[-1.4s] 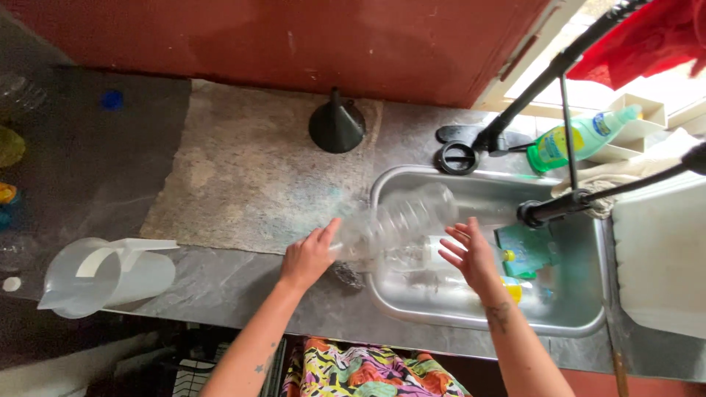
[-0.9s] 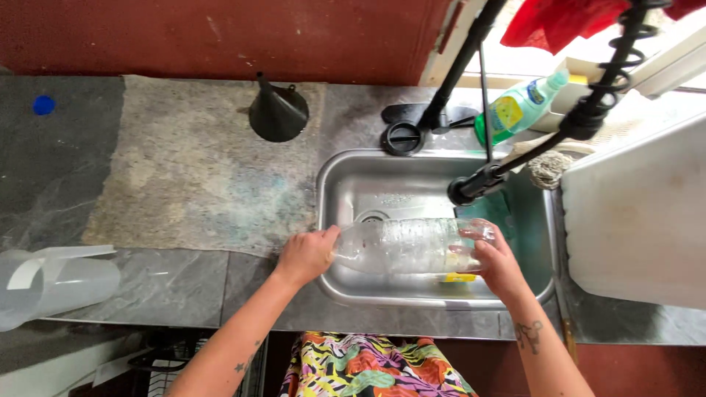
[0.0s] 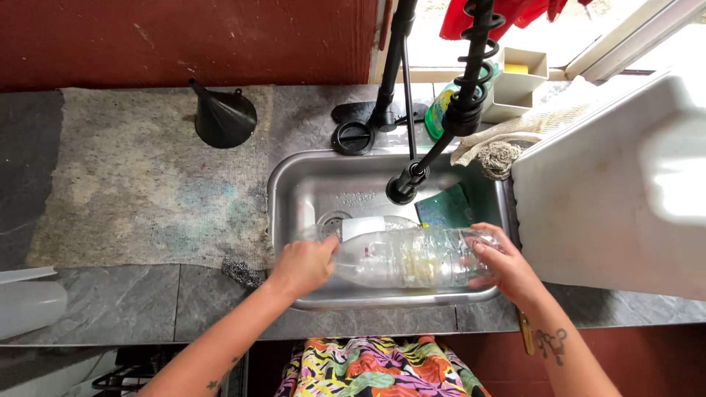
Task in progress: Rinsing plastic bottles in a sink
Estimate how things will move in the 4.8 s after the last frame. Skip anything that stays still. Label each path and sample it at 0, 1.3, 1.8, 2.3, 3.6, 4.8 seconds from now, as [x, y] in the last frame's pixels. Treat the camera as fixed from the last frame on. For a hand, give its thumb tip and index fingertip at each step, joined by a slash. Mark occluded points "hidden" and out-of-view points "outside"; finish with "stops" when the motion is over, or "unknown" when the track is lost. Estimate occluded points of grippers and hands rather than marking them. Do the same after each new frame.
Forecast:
large clear plastic bottle: [410, 258] [409, 251] [326, 211] [220, 186] [238, 183] [235, 185]
steel wool scourer: [242, 272] [242, 272] [242, 272] [224, 270] [231, 227] [254, 233]
left hand: [330, 261]/[329, 253] [339, 298]/[339, 276] [282, 288]/[276, 269] [203, 259]/[189, 251] [239, 241]/[206, 212] [234, 240]/[202, 214]
right hand: [476, 245]/[476, 225] [357, 295]/[362, 254] [287, 326]/[285, 262] [226, 293]/[212, 284] [222, 229]/[220, 219] [245, 232]/[244, 226]

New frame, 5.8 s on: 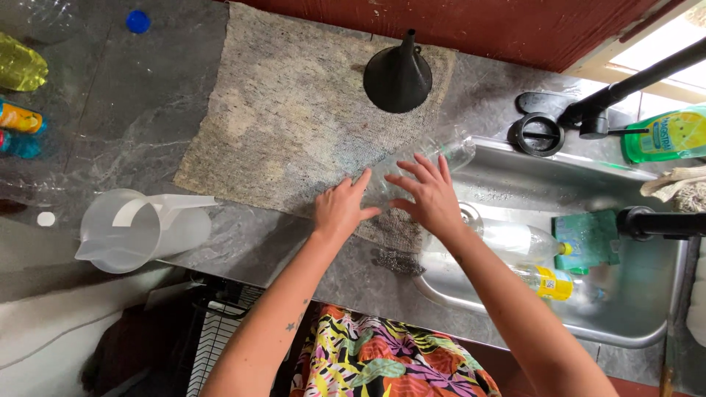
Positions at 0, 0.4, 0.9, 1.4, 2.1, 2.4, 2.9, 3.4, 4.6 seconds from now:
large clear plastic bottle: [419, 171] [416, 171] [408, 176] [415, 176] [415, 171] [415, 169] [413, 169] [412, 169] [421, 192]
steel wool scourer: [397, 262] [397, 262] [397, 262] [392, 258] [394, 201] [395, 202] [400, 204] [398, 199] [398, 240]
left hand: [378, 214]/[367, 172] [371, 215]/[362, 174] [379, 217]/[357, 184] [400, 216]/[371, 171] [377, 194]/[368, 172] [378, 197]/[369, 170] [380, 197]/[368, 171] [377, 197]/[369, 171] [378, 246]/[349, 241]
right hand: [388, 205]/[388, 179] [385, 198]/[387, 176] [392, 188]/[392, 182] [381, 266]/[384, 257] [386, 203]/[382, 188] [383, 201]/[381, 196] [388, 202]/[387, 200] [388, 194]/[386, 190] [604, 151]/[625, 116]

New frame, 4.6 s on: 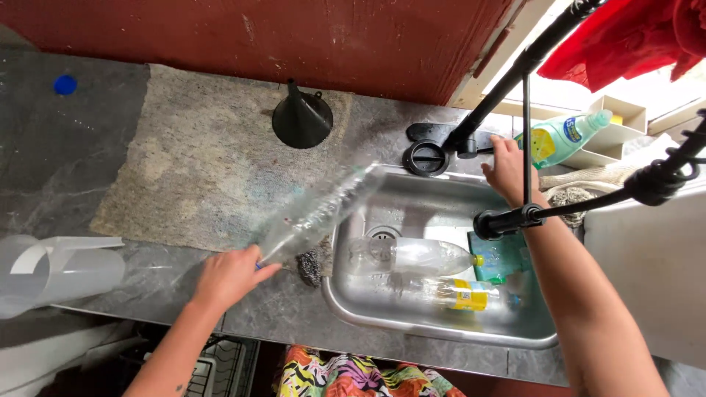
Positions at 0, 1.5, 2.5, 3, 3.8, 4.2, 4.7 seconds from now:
large clear plastic bottle: [318, 215] [515, 259] [457, 234] [470, 232] [421, 256] [415, 254] [405, 247]
left hand: [276, 269]/[252, 267] [437, 212]/[435, 227] [405, 203]/[397, 225] [411, 201]/[401, 233] [387, 307]/[370, 294] [371, 315]/[357, 314] [363, 310]/[346, 307]
right hand: [484, 168]/[492, 138] [603, 273]/[607, 260] [539, 228]/[538, 223] [550, 235]/[547, 222] [464, 222]/[472, 221] [455, 241]/[464, 216] [481, 207]/[472, 191]

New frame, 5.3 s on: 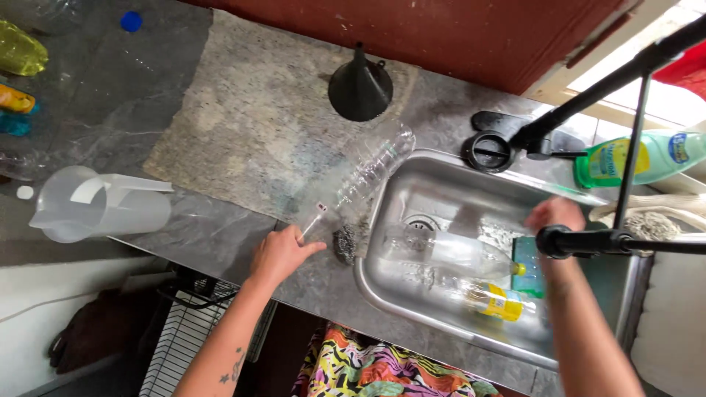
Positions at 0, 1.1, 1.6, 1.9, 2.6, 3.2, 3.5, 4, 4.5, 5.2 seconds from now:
large clear plastic bottle: [355, 182] [339, 184] [328, 198] [324, 212] [322, 211] [324, 213] [326, 218] stops
steel wool scourer: [344, 244] [400, 242] [403, 228] [380, 210] [393, 204] [388, 206] [445, 191] [398, 204] [383, 211] [388, 207]
blue bottle cap: hidden [294, 174] [305, 164] stops
left hand: [322, 243]/[299, 248] [310, 167]/[293, 153] [377, 199]/[366, 151] [374, 217]/[364, 180] [374, 219]/[364, 180] [373, 218]/[364, 176] [376, 221]/[365, 178] [378, 226]/[368, 179] [375, 226]/[369, 178] [380, 229]/[369, 181]
right hand: [548, 195]/[534, 204] [388, 249]/[406, 237] [392, 233]/[406, 223] [374, 206]/[375, 195] [387, 199]/[387, 195] [378, 202]/[383, 196] [435, 185]/[440, 181] [391, 202]/[391, 197] [377, 210]/[375, 204] [381, 207]/[380, 203]

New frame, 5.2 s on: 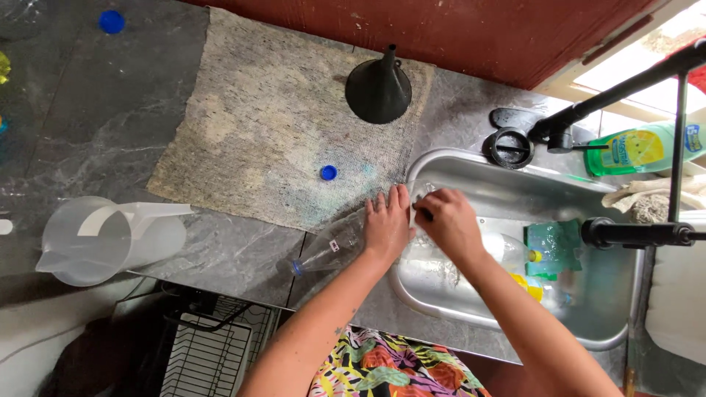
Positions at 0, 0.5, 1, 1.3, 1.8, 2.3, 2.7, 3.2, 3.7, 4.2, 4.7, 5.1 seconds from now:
steel wool scourer: [424, 212] [422, 216] [422, 217] [421, 214] [422, 210] [424, 207] [472, 211] [454, 221] [424, 227] [430, 222] [426, 228] [473, 208]
left hand: [412, 234]/[401, 187] [411, 233]/[400, 187] [409, 234]/[398, 186] [408, 232]/[397, 187] [411, 231]/[399, 186] [411, 233]/[400, 186] [425, 241]/[397, 202] [417, 238]/[398, 187] [407, 226]/[398, 188] [414, 237]/[398, 193] [410, 233]/[400, 193] [417, 241]/[399, 194]
right hand: [417, 213]/[417, 209] [414, 216]/[415, 213] [415, 216]/[416, 213] [415, 215]/[416, 212] [416, 210]/[416, 206] [416, 210]/[418, 204] [461, 209]/[462, 202] [440, 216]/[442, 210] [417, 224]/[417, 218] [421, 221]/[424, 215] [418, 226]/[420, 221] [457, 208]/[459, 201]

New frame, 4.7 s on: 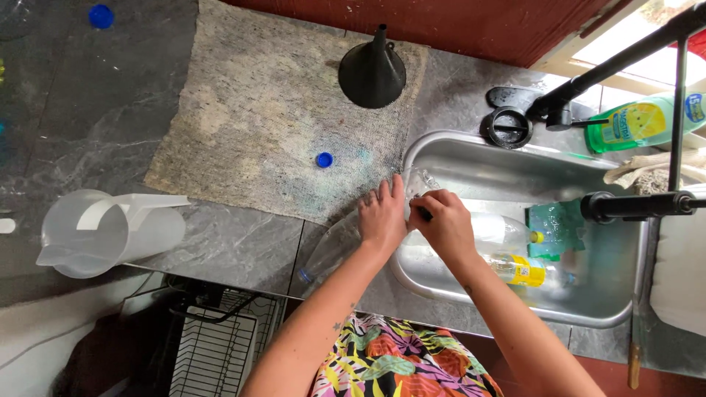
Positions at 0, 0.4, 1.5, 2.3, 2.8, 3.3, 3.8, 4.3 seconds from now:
large clear plastic bottle: [362, 225] [362, 226] [384, 213] [395, 200] [394, 199] [401, 203] [403, 204] [405, 208]
steel wool scourer: [421, 212] [468, 189] [457, 231] [389, 244] [390, 240] [394, 232] [389, 236] [385, 219]
left hand: [406, 217]/[394, 177] [413, 225]/[393, 178] [375, 263]/[348, 215] [378, 242]/[363, 203] [379, 240]/[362, 205] [386, 251]/[363, 210] stops
right hand: [414, 210]/[415, 204] [452, 190]/[454, 182] [443, 227]/[444, 218] [377, 242]/[378, 237] [379, 243]/[381, 233] [384, 236]/[385, 226] [378, 237]/[379, 232] [375, 225]/[376, 223]

